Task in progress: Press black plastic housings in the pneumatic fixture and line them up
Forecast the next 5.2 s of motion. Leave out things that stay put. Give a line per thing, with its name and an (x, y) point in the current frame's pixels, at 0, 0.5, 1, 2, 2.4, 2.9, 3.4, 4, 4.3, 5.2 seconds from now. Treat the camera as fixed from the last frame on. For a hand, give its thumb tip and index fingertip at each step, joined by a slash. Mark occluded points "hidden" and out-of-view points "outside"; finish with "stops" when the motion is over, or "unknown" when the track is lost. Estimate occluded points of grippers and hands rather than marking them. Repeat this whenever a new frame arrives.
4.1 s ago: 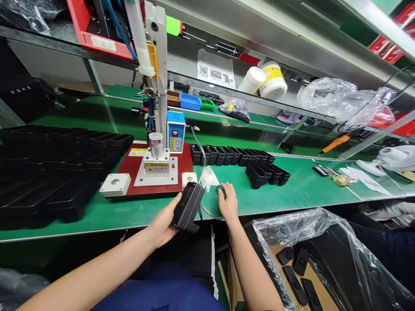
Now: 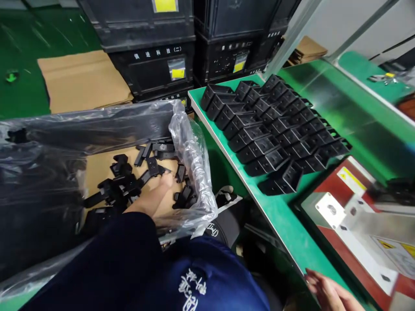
black L-shaped ribbed cover: hidden (167, 181) (195, 202) (328, 303) (324, 300) (336, 300) outside outside outside outside

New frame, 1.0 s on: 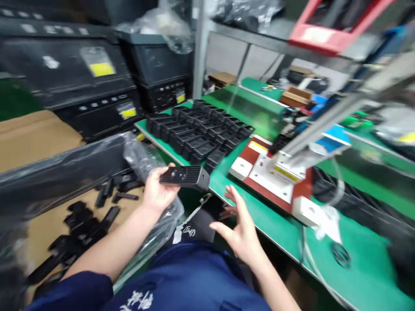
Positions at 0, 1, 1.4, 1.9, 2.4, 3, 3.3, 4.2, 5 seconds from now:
black L-shaped ribbed cover: (163, 208) (257, 224) (255, 223) (263, 220) (269, 226) (291, 189) (321, 148) (307, 150) (307, 150)
black rubber O-ring: hidden hidden hidden hidden hidden hidden hidden (357, 265) (382, 171)
right hand: (214, 222)/(231, 188) (288, 226)/(284, 211) (285, 225)/(280, 208) (287, 220)/(277, 209) (294, 224)/(288, 214) (321, 207)/(331, 189) (357, 156)/(358, 143) (375, 243)/(365, 240) (390, 187)/(379, 179)

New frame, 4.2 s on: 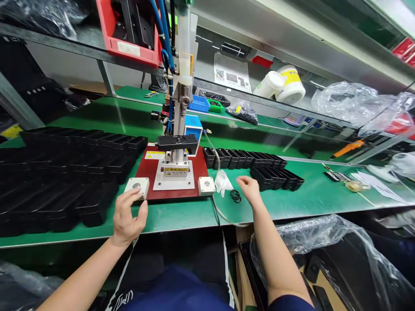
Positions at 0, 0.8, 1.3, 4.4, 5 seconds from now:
black rubber O-ring: (235, 196) (197, 144) (170, 135) hidden hidden
left hand: (145, 199)/(141, 190) (141, 206)/(144, 201) (139, 204)/(143, 200) (208, 248)/(214, 247) (209, 247)/(217, 248)
right hand: (235, 178)/(233, 179) (206, 151)/(202, 148) (177, 141)/(174, 137) (270, 242)/(272, 243) (314, 247)/(321, 253)

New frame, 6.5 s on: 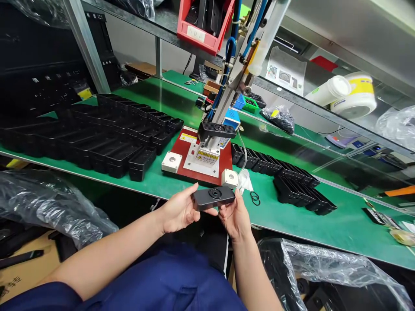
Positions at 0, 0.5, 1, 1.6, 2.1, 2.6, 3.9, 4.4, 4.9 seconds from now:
black L-shaped ribbed cover: (217, 130) (217, 130) (217, 130) (217, 130) (217, 130) (217, 130) (225, 132) (226, 173) (212, 180)
black plastic housing: (214, 197) (210, 195) (210, 196) (214, 190) (223, 161) (221, 122) (228, 123) (230, 164) (217, 173)
left hand: (199, 185)/(215, 199) (196, 184)/(212, 196) (196, 192)/(205, 201) (198, 195)/(202, 193) (220, 166)/(217, 158) (220, 119)/(216, 113) (213, 114)/(221, 114) (225, 182)/(236, 175) (214, 173)/(218, 154)
right hand: (235, 188)/(225, 195) (233, 188)/(221, 196) (234, 185)/(224, 198) (236, 186)/(228, 180) (235, 155)/(231, 152) (234, 115)/(229, 120) (244, 116)/(234, 118) (247, 144)/(232, 159) (239, 161)/(228, 168)

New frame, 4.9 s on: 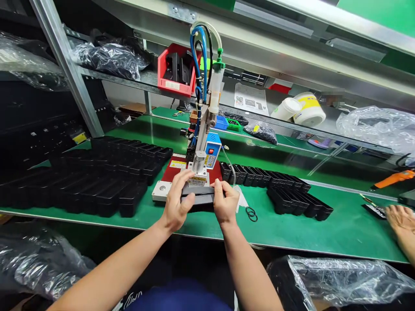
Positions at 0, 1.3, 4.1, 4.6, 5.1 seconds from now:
black L-shaped ribbed cover: (199, 202) (204, 211) hidden hidden hidden
black plastic housing: (199, 194) (202, 204) (270, 201) stops
left hand: (193, 196)/(197, 177) (195, 217)/(206, 195) unknown
right hand: (217, 181)/(210, 188) (214, 191)/(210, 198) (208, 223)/(205, 221) (202, 219)/(199, 219) (193, 224)/(196, 219)

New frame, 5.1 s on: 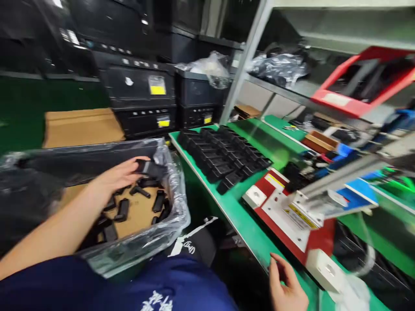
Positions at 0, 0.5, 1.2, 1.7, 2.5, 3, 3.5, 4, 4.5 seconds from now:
black L-shaped ribbed cover: (150, 170) (262, 248) (264, 265) (264, 268) (287, 270) (279, 275) (273, 246) (283, 258) (290, 250)
left hand: (154, 162)/(157, 164) (247, 221)/(256, 228) (257, 223)/(269, 231) (261, 224)/(274, 234) (267, 236)/(277, 241) (290, 260)/(280, 266) (265, 224)/(273, 233) (285, 280)/(277, 270) (277, 261)/(276, 253)
right hand: (268, 259)/(269, 254) (258, 261)/(276, 242) (258, 288)/(282, 276) (261, 294)/(278, 283) (311, 290)/(317, 279) (290, 268)/(273, 265) (276, 266)/(266, 280) (314, 282)/(287, 263) (304, 273)/(306, 256)

